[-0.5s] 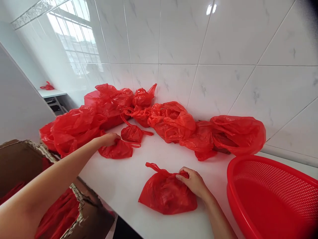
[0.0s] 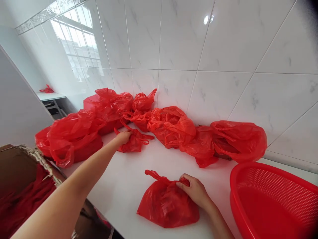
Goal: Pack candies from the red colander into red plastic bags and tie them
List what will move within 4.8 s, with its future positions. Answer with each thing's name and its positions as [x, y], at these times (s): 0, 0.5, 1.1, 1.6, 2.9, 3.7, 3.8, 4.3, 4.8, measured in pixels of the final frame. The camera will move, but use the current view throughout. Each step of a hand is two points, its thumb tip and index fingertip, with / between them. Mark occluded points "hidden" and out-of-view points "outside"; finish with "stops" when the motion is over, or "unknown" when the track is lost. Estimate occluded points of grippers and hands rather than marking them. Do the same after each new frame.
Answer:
filled red plastic bag: [168, 204] [171, 199] [134, 168] [121, 149] stops
small tied red plastic bag: [130, 143] [137, 141] [140, 139] [140, 139] [141, 142] [141, 139] stops
left hand: [134, 138]/[135, 133] [148, 140]/[148, 136] [136, 156]/[137, 156] [141, 162]/[143, 148] [144, 136]/[143, 132] [150, 144]/[149, 136] [155, 144]/[156, 136] [196, 175]/[194, 166] [217, 196]/[212, 186]
right hand: [178, 182]/[182, 186] [179, 176]/[181, 181] [179, 172]/[177, 175] [177, 174]/[175, 178] [176, 175]/[175, 179] [176, 173]/[176, 178] [175, 173]/[175, 177] outside outside

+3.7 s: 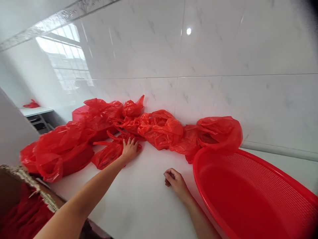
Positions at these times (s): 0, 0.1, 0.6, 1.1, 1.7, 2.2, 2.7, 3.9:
translucent red plastic bag: [220, 131] [220, 131] [220, 131] [220, 131] [220, 131] [236, 121] [219, 210] [191, 222]
left hand: [141, 148]/[140, 141] [146, 148]/[146, 139] [181, 170]/[181, 162] [200, 186]/[198, 178] [179, 180]/[180, 179] [179, 180]/[179, 179] [172, 181]/[176, 183] [158, 180]/[159, 179]
right hand: [165, 172]/[166, 177] [164, 171]/[165, 176] outside outside [227, 166]/[226, 157] [226, 147]/[221, 141] unknown

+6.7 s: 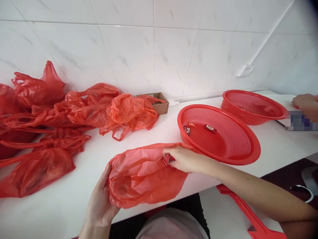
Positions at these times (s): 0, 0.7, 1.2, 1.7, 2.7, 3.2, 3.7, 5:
dark red candy packet: [167, 159] [160, 175] stops
dark red and white wrapped candy: [211, 128] [211, 128] [193, 126] [187, 121] [157, 165] stops
orange-red wrapped candy: hidden hidden hidden hidden hidden [191, 122] [188, 121] [141, 195]
right hand: [172, 160]/[168, 164] [189, 122]/[188, 117] [191, 130]/[189, 131] [185, 126]/[184, 125] [186, 129]/[182, 126] [193, 129]/[191, 126] [188, 124]/[185, 121] [196, 135]/[193, 132]

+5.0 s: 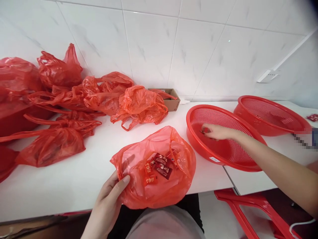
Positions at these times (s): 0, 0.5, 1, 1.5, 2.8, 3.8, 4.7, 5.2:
translucent red plastic bag: [155, 167] [149, 170] [155, 172] [151, 186] [143, 162] [147, 148] [145, 143] [143, 143]
red wrapped candy: [205, 130] [175, 169] [175, 169] [175, 169] hidden hidden hidden hidden
left hand: [131, 173]/[134, 165] [123, 178]/[126, 167] [99, 182]/[96, 187] [70, 159]/[78, 156] [135, 142]/[143, 144] [138, 128]/[139, 132] [126, 141]/[122, 140] [116, 138]/[115, 137]
right hand: [206, 136]/[203, 133] [179, 160]/[176, 155] [211, 155]/[207, 163] [198, 107]/[222, 123] [147, 129]/[138, 128] [154, 129]/[156, 131] [163, 130]/[163, 132] [161, 130]/[161, 132]

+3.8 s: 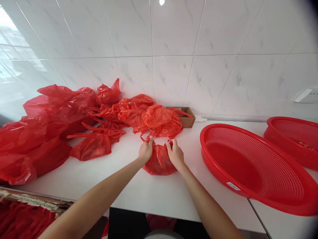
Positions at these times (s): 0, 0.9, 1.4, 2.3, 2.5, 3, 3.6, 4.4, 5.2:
translucent red plastic bag: [160, 160] [159, 155] [156, 154] [161, 153] [163, 153] [163, 154] [162, 155] [157, 154] [158, 160]
left hand: [154, 140]/[154, 144] [142, 151]/[139, 150] [135, 146]/[134, 146] [161, 149]/[159, 145] [161, 149]/[158, 146] [164, 147]/[159, 145] [161, 149]/[156, 146] [142, 151]/[138, 152] [155, 153]/[155, 145]
right hand: [168, 142]/[169, 144] [176, 145]/[176, 146] [174, 145]/[175, 147] [171, 144]/[172, 144] [170, 148]/[171, 145] [170, 149]/[171, 145] [174, 151]/[174, 147] [170, 146]/[176, 150] [176, 142]/[176, 142]

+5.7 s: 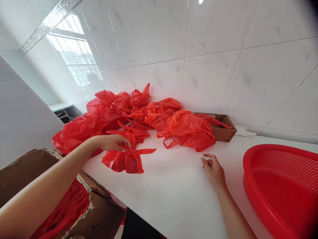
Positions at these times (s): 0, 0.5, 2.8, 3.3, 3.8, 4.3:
red plastic colander: hidden hidden hidden hidden [280, 199] outside
translucent red plastic bag: [124, 160] [116, 153] hidden hidden hidden [114, 153]
crumpled red plastic bag: [188, 130] [188, 130] hidden hidden hidden [165, 141]
left hand: [125, 150]/[129, 151] [128, 146]/[126, 135] unknown
right hand: [202, 158]/[203, 157] [202, 159]/[202, 159] outside unknown

